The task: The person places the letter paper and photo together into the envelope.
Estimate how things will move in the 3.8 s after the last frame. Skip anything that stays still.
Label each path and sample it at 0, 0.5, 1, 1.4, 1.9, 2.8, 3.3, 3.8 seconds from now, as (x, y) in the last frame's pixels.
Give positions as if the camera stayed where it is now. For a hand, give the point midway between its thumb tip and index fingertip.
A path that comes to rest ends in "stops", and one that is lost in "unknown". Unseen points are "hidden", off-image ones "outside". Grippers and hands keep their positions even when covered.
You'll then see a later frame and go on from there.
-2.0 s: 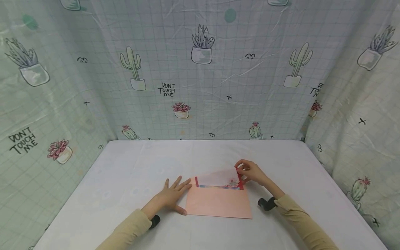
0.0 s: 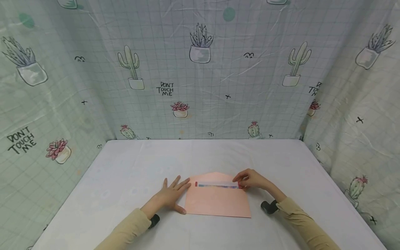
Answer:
right hand: (235, 184) (235, 187) (236, 190) (239, 190) (233, 189) (221, 192) (220, 191) unknown

